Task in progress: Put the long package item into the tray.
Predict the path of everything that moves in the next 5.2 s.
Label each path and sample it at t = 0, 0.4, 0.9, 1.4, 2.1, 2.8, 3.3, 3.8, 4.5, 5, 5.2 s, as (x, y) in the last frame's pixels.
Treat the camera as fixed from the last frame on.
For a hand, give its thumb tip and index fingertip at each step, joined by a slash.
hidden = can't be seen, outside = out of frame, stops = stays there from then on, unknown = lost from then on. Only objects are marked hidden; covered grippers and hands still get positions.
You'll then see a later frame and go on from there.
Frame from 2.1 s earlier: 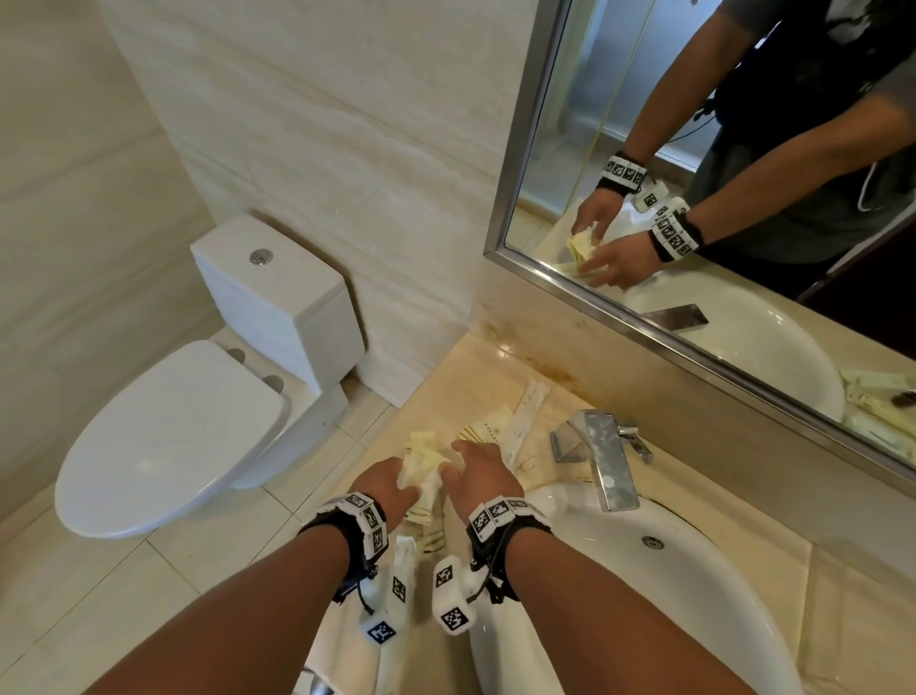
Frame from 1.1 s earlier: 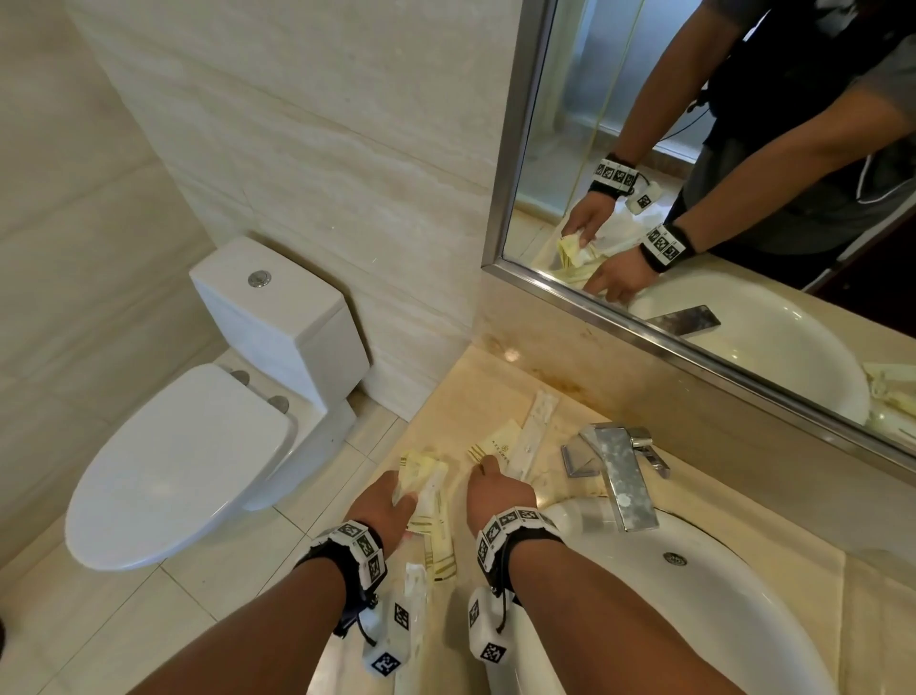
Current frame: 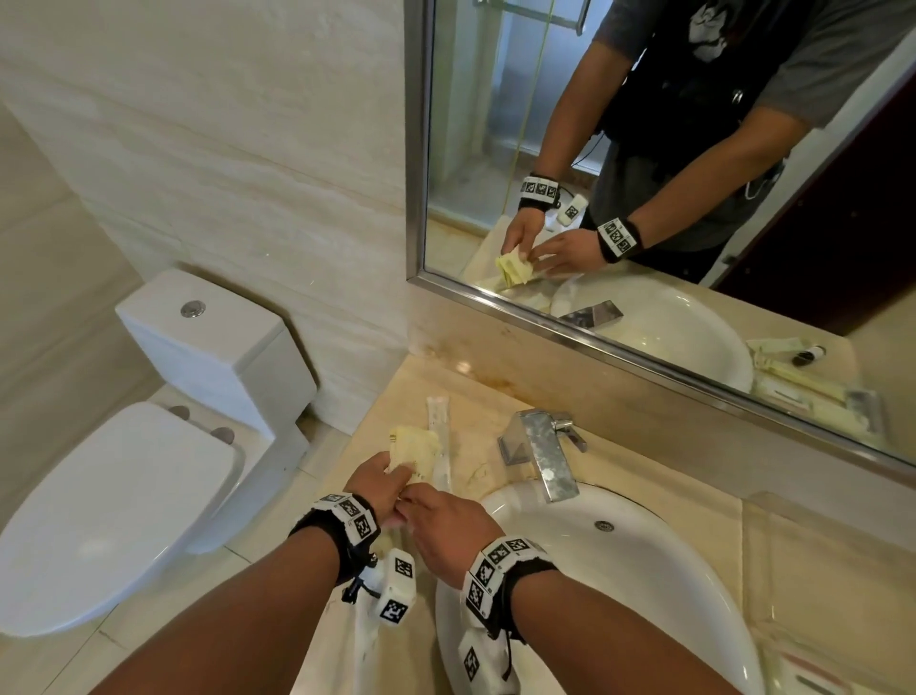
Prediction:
small yellow packet: (411, 454) (419, 475) (431, 485) (486, 499) (710, 604) outside outside outside outside outside outside
small yellow packet: (414, 447) (422, 472) (432, 485) (490, 500) (728, 613) outside outside outside outside outside outside
left hand: (414, 462)/(413, 473) (404, 501)/(416, 485) (440, 544)/(427, 461) (468, 528)/(482, 472) outside/(730, 573) outside outside outside outside outside/(822, 690) (828, 687)/(822, 687)
right hand: (418, 537)/(395, 508) (431, 503)/(437, 430) (431, 499)/(438, 443) (487, 498)/(495, 461) (747, 630)/(733, 574) outside outside outside outside outside outside

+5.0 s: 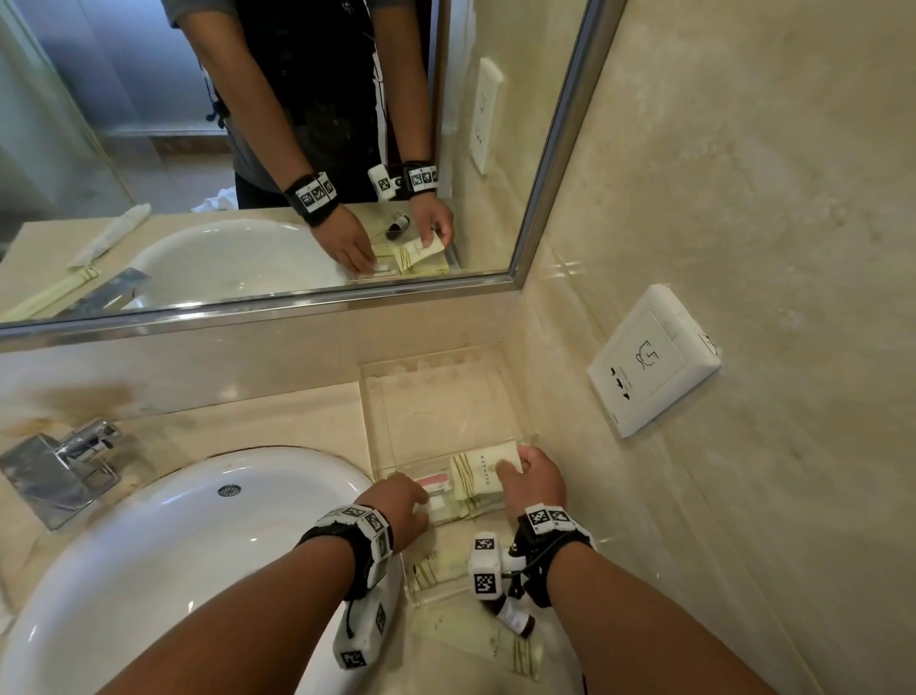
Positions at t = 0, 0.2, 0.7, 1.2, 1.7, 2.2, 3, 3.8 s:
small yellow packet: (484, 471) (460, 479) (434, 487) (433, 483) stops
small dark bottle with white label: (511, 613) (511, 613) (511, 613) (511, 613) (511, 613) (511, 613) (499, 615) (494, 648)
wide flat yellow packet: (478, 638) (478, 638) (478, 638) (478, 638) (478, 638) (478, 638) (465, 637) (458, 641)
left hand: (423, 510)/(424, 494) (406, 495)/(409, 497) (423, 525)/(430, 505) (422, 524)/(425, 504) (411, 515)/(414, 499) (456, 562)/(464, 548) (427, 600)/(439, 584) (429, 630)/(436, 592)
right hand: (502, 463)/(505, 452) (486, 473)/(477, 465) (457, 496)/(464, 465) (447, 526)/(443, 495) (496, 532)/(489, 504) (550, 601)/(537, 583) (512, 624)/(513, 602) (512, 646)/(513, 619)

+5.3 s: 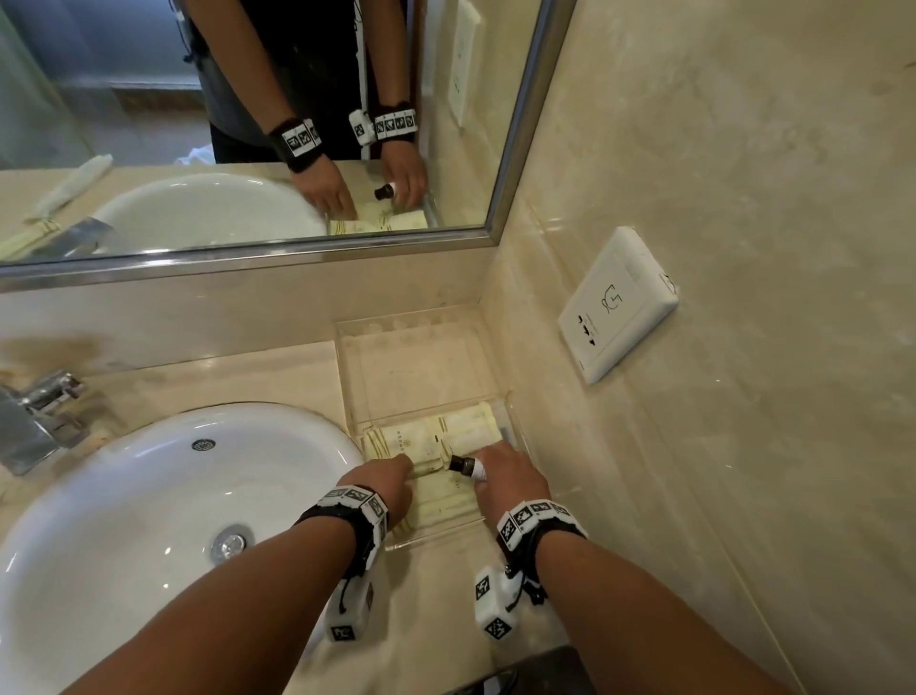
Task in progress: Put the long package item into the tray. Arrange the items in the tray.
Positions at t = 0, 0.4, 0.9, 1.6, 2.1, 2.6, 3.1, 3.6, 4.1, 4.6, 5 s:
small dark bottle with white label: (469, 467) (510, 441) (503, 423) stops
wide flat yellow packet: (441, 492) (459, 486) (459, 486) (459, 486) (459, 486) hidden hidden hidden hidden hidden hidden
left hand: (406, 480)/(406, 466) (429, 463)/(432, 459) (430, 472)/(432, 460) (430, 474)/(433, 462) (364, 469)/(367, 448) (105, 591)/(119, 561) outside outside outside outside outside
right hand: (489, 474)/(478, 477) (502, 450)/(509, 453) (498, 455)/(511, 422) (493, 472)/(509, 424) (427, 477)/(420, 420) (185, 552)/(167, 492) outside outside outside outside outside

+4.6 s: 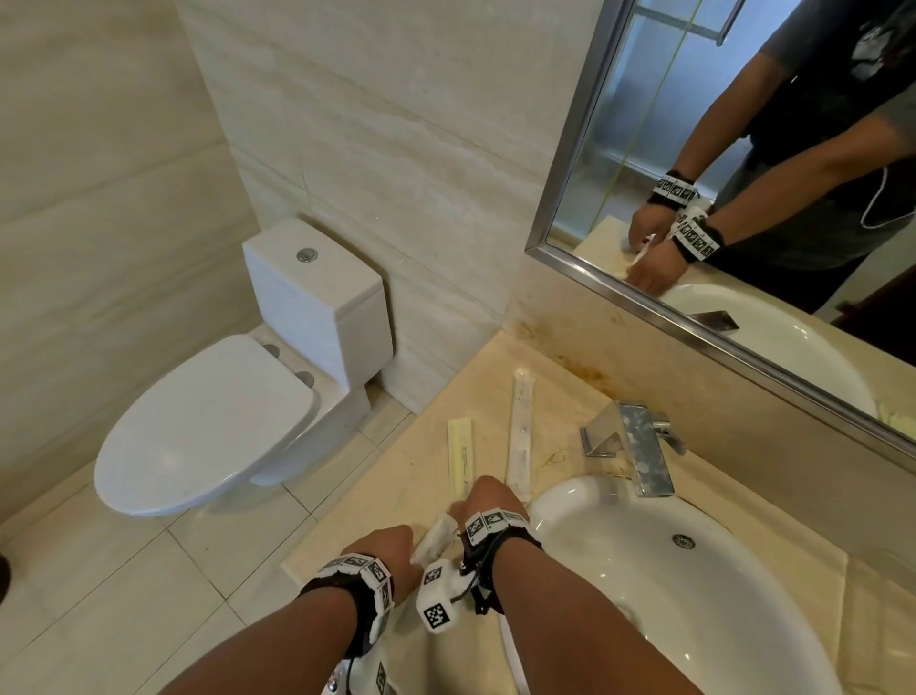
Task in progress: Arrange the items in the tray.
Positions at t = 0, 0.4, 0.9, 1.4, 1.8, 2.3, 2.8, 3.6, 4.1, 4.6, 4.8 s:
long yellow packet: (461, 459) (499, 457) (545, 451) (513, 451) (496, 457) (610, 509) (875, 686) outside outside outside outside
long white packet: (521, 434) (521, 434) (521, 434) (519, 415) (490, 430) (584, 471) (804, 566) outside outside outside outside
long white packet: (424, 556) (441, 502) (496, 469) (470, 469) (467, 473) (581, 494) (828, 601) outside outside outside outside
left hand: (426, 558)/(409, 559) (440, 506)/(428, 495) (495, 475)/(483, 476) (471, 457)/(461, 459) (470, 462)/(459, 464) (587, 475)/(571, 456) (843, 608)/(827, 589) outside outside outside outside
right hand: (460, 503)/(471, 509) (517, 488)/(518, 514) (548, 478)/(556, 495) (526, 475)/(527, 477) (508, 491)/(514, 481) (593, 534)/(604, 540) (829, 678)/(825, 671) outside outside outside outside

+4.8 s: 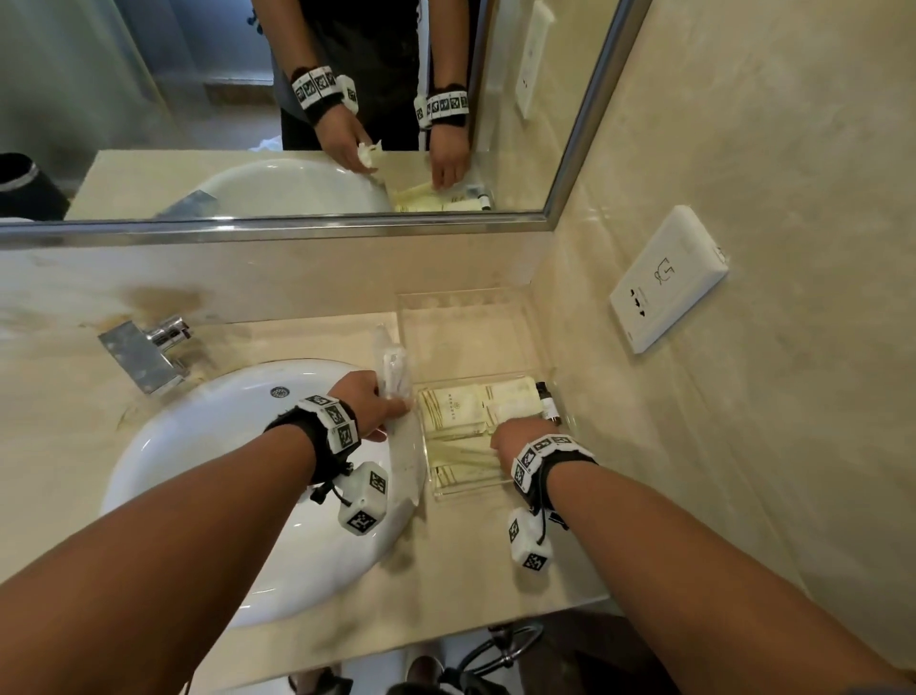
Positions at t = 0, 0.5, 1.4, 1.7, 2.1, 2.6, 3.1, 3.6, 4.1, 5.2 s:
long yellow packet: (469, 451) (478, 450) (491, 457) stops
long white packet: (398, 410) (428, 417) (461, 405) (472, 400) (474, 444) (478, 445) (478, 438) (478, 440) (482, 440) (493, 437)
long white packet: (399, 416) (431, 421) (465, 412) (475, 403) (476, 447) (478, 448) (479, 442) (478, 444) (483, 444) (496, 446)
left hand: (408, 401)/(398, 402) (438, 392)/(426, 400) (462, 400)/(447, 407) (462, 408)/(444, 393) (429, 449)/(430, 455) (442, 451)/(436, 457) (446, 439)/(447, 408) (445, 437)/(439, 433) (452, 434)/(451, 429) (489, 421)/(479, 389)
right hand: (520, 466)/(513, 465) (520, 471)/(512, 459) (461, 451)/(467, 398) (504, 436)/(500, 418) (525, 462)/(513, 444) (533, 454)/(513, 438) (536, 443)/(521, 420) (526, 444)/(507, 424) (516, 450)/(510, 424) (500, 416)/(502, 383)

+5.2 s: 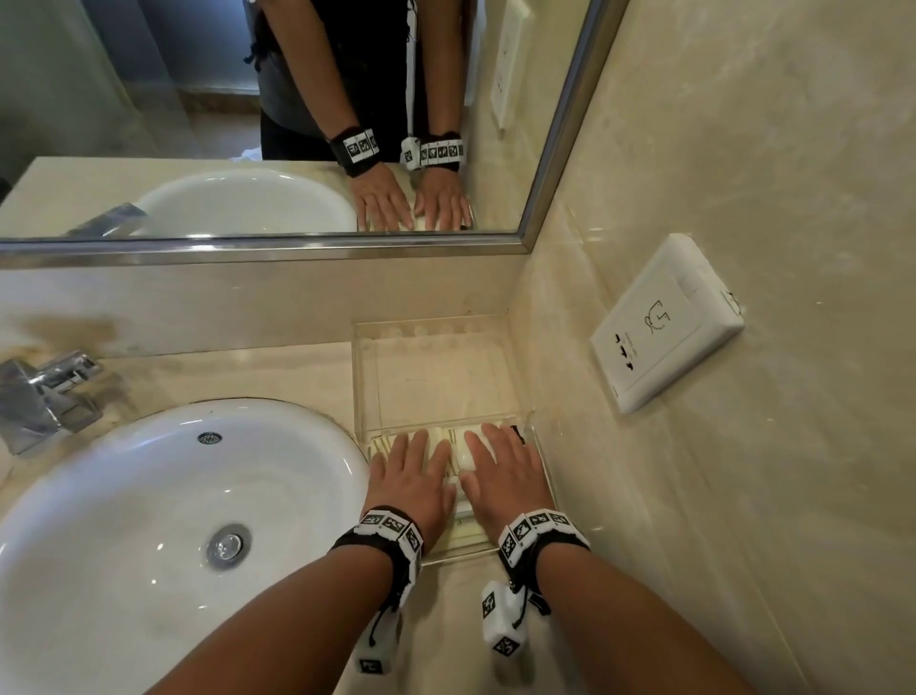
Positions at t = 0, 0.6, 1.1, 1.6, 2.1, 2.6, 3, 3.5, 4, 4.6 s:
clear plastic tray: (455, 490) (455, 490) (455, 490) (455, 490) (455, 490) (457, 492) (458, 489) (457, 487) (454, 483) (450, 470)
left hand: (451, 479)/(442, 437) (458, 487)/(449, 447) (463, 493)/(461, 449) (463, 495)/(459, 449) (451, 500)/(444, 453) (424, 543)/(406, 495) (419, 578)/(400, 508) (416, 572)/(398, 498) (412, 565)/(407, 489) (407, 550)/(402, 476)
right hand: (466, 470)/(471, 429) (466, 475)/(470, 430) (467, 476)/(469, 433) (467, 475)/(468, 433) (462, 479)/(466, 433) (475, 533)/(494, 502) (499, 551)/(499, 533) (495, 539)/(497, 537) (494, 532)/(494, 529) (490, 518)/(491, 515)

